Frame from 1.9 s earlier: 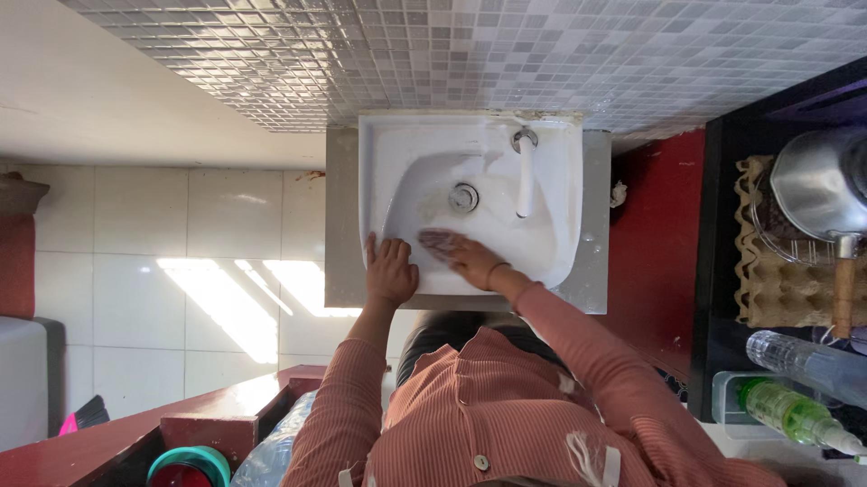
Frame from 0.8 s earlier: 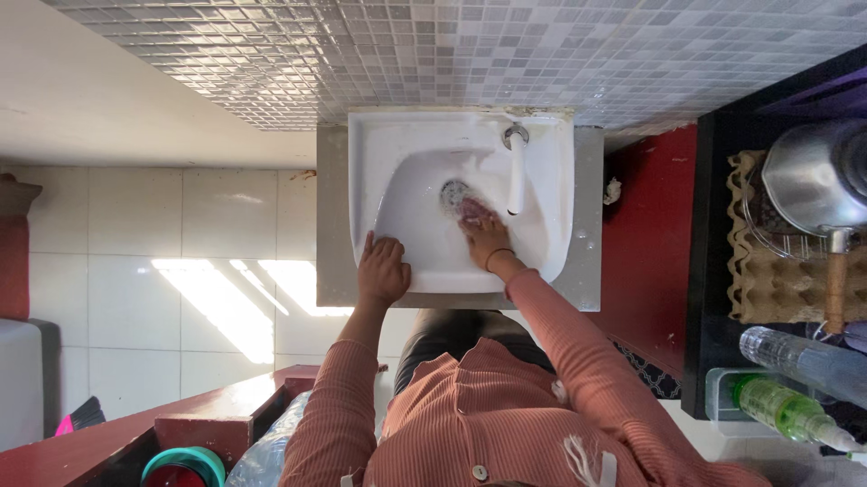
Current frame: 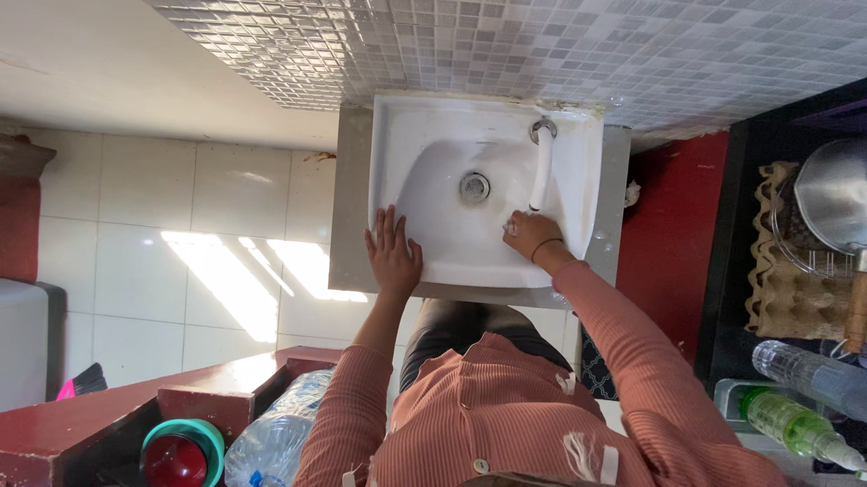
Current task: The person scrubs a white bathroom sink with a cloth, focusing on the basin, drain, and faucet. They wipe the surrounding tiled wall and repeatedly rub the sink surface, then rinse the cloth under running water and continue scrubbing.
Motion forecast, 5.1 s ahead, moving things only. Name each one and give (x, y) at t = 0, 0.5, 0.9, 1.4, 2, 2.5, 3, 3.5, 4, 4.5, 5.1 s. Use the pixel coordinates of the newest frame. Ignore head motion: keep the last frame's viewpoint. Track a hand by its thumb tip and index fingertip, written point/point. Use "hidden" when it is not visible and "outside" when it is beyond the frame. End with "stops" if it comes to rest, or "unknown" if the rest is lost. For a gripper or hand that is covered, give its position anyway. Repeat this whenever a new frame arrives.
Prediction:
red and white patterned cloth: (512, 227) (513, 223) (512, 228) (517, 231) (533, 214) (520, 201) (511, 235) (517, 260) (521, 221) (519, 226) (513, 210)
left hand: (409, 243)/(402, 219) (410, 244)/(409, 228) (410, 244)/(410, 231) (455, 251)/(449, 221) (529, 226)/(527, 219) (528, 218)/(521, 189) (507, 231)/(511, 199) (510, 232)/(513, 220) (527, 214)/(535, 199) (523, 199)/(522, 197) (514, 176)/(512, 181)
right hand: (506, 234)/(512, 227) (512, 200)/(516, 211) (507, 215)/(509, 212) (534, 205)/(525, 212) (545, 248)/(551, 204) (516, 215)/(520, 184) (520, 226)/(520, 223) (494, 248)/(501, 250) (520, 238)/(551, 208) (514, 233)/(543, 204) (510, 236)/(513, 223)

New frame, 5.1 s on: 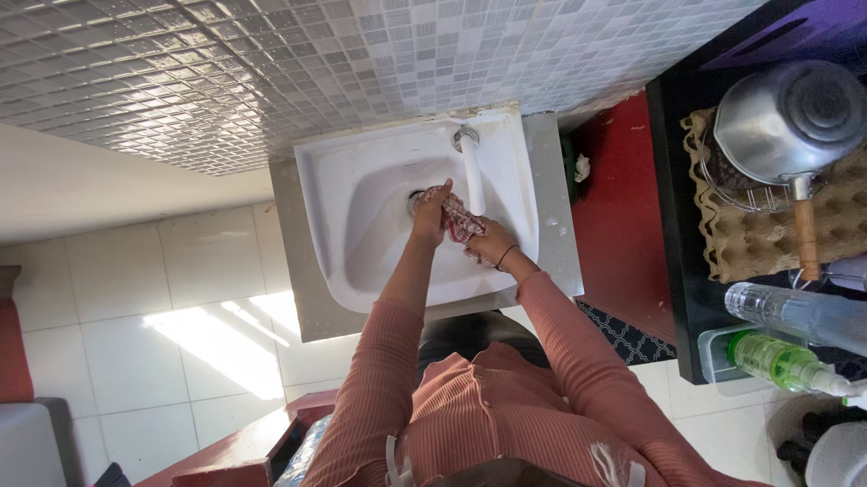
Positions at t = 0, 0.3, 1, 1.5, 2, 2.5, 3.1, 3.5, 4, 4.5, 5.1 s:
red and white patterned cloth: (461, 219) (452, 245) (419, 290) (421, 261) (453, 240) (480, 222) (488, 230) (468, 244) (416, 301) (378, 232) (332, 149)
left hand: (451, 187)/(451, 192) (435, 249)/(434, 204) (431, 276)/(437, 271) (444, 283)/(428, 277) (417, 255)/(412, 250) (476, 238)/(470, 221) (498, 239)/(476, 224) (478, 264)/(478, 252) (440, 288)/(430, 281) (394, 268)/(396, 224) (371, 283)/(316, 281)
right hand: (464, 245)/(465, 231) (468, 256)/(466, 237) (440, 270)/(405, 259) (428, 262)/(420, 250) (422, 269)/(428, 264) (492, 232)/(489, 222) (500, 216)/(492, 210) (480, 257)/(491, 221) (427, 286)/(395, 259) (404, 278)/(411, 271) (348, 160)/(335, 140)

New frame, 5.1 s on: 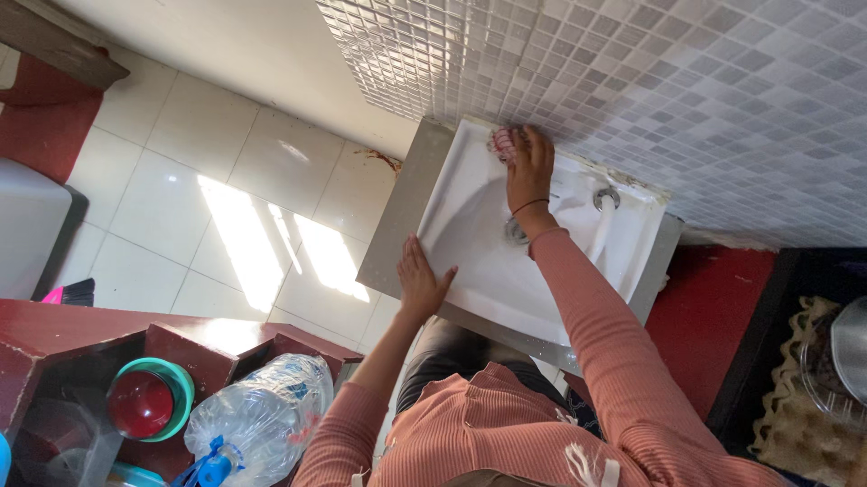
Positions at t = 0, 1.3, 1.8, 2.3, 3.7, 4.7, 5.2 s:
red and white patterned cloth: (504, 143) (416, 218) (560, 258) (525, 246) (414, 247) (560, 326) (556, 306)
left hand: (454, 268)/(413, 237) (459, 290)/(414, 249) (460, 294)/(412, 251) (458, 293)/(411, 251) (437, 310)/(408, 256) (466, 299)/(465, 290) (474, 297)/(474, 287)
right hand: (510, 160)/(512, 138) (428, 236)/(410, 220) (580, 263)/(574, 250) (544, 238)/(531, 227) (421, 271)/(413, 257) (539, 349)/(552, 333) (549, 325)/(551, 311)

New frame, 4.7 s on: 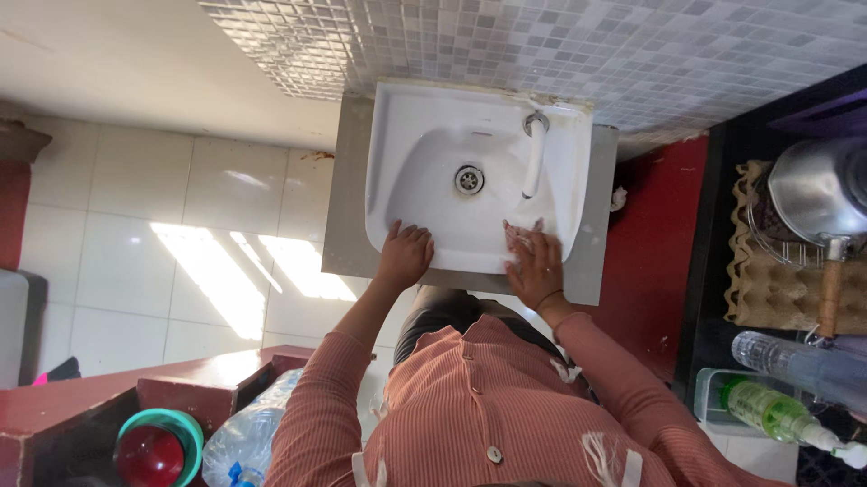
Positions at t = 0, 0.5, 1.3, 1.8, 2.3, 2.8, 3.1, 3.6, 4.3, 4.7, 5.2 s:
red and white patterned cloth: (522, 235) (516, 223) (462, 215) (530, 213) (564, 235) (569, 145) (577, 96) (559, 123) (510, 193) (509, 199) (517, 202)
left hand: (429, 242)/(426, 234) (438, 239)/(436, 231) (442, 234)/(440, 225) (522, 189)/(530, 191) (548, 219)/(544, 213) (492, 239)/(482, 225) (448, 232)/(441, 227) stops
right hand: (509, 264)/(516, 244) (515, 242)/(513, 229) (478, 234)/(466, 216) (538, 213)/(539, 199) (574, 247)/(586, 226) (583, 145)/(595, 129) (560, 114)/(569, 93) (548, 149)/(550, 129) (539, 186)/(520, 178) (530, 184)/(515, 185) (535, 183)/(518, 176)

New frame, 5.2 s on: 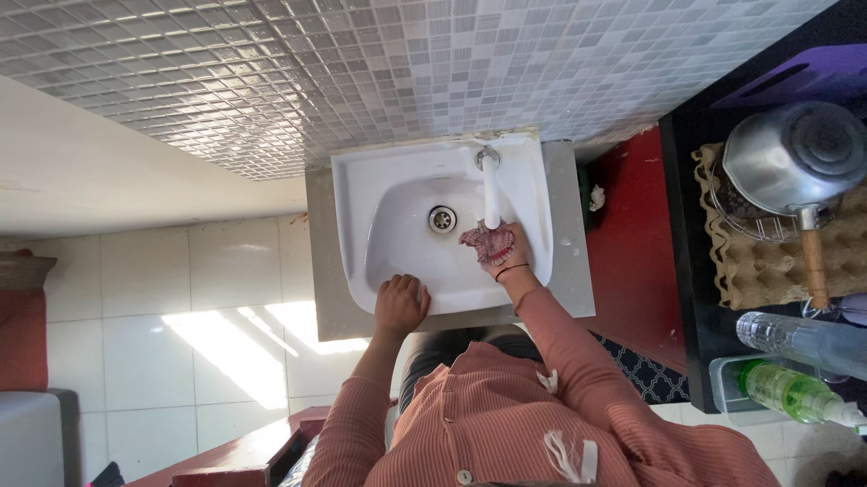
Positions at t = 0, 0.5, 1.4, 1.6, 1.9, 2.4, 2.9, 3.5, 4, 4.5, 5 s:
red and white patterned cloth: (488, 242) (515, 137) (514, 199) (510, 231) (501, 149) (522, 210) (433, 268) (519, 269) (320, 304) (424, 292) (475, 229)
left hand: (423, 286)/(416, 288) (423, 284)/(416, 286) (421, 282)/(413, 286) (421, 282)/(413, 285) (421, 283)/(414, 285) (420, 282)/(413, 285) (420, 283)/(413, 283) (414, 287)/(416, 279) (341, 346)/(321, 332) (374, 318)/(360, 295) (427, 278)/(419, 273)
right hand: (501, 221)/(483, 218) (503, 149)/(521, 124) (511, 222)/(509, 205) (513, 244)/(508, 228) (500, 168)/(495, 148) (516, 236)/(516, 212) (430, 278)/(429, 265) (520, 293)/(510, 271) (335, 328)/(317, 309) (429, 299)/(416, 287) (476, 224)/(477, 221)

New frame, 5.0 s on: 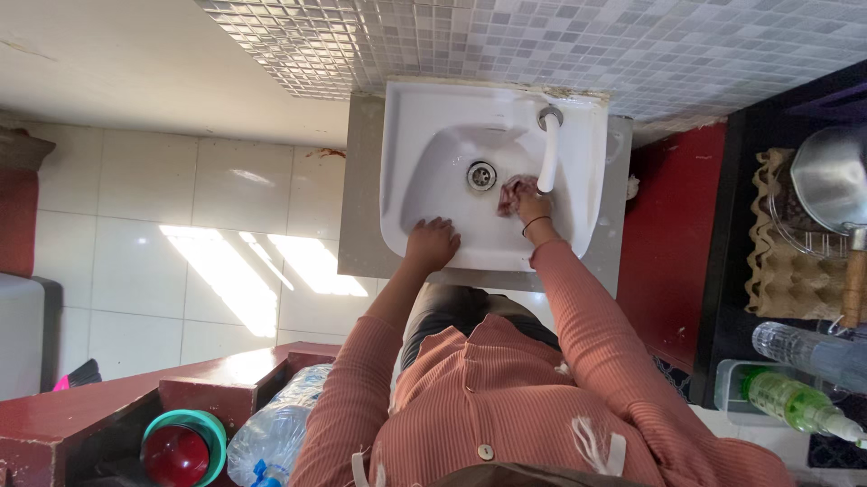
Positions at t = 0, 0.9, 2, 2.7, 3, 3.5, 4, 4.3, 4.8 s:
red and white patterned cloth: (512, 196) (556, 222) (509, 224) (479, 216) (481, 229) (512, 196) (548, 157) outside (516, 32)
left hand: (456, 236)/(448, 229) (517, 188)/(524, 185) (503, 192)/(523, 212) (493, 227)/(490, 221) (499, 233)/(487, 212) (483, 223)/(507, 174) (534, 202)/(534, 149) (472, 145)/(458, 97) (405, 207)/(368, 182)
right hand: (515, 192)/(516, 189) (552, 239)/(553, 216) (492, 247)/(519, 195) (509, 221)/(489, 191) (498, 216)/(498, 202) (488, 229)/(494, 230) (532, 162)/(549, 146) outside (527, 47)/(484, 36)

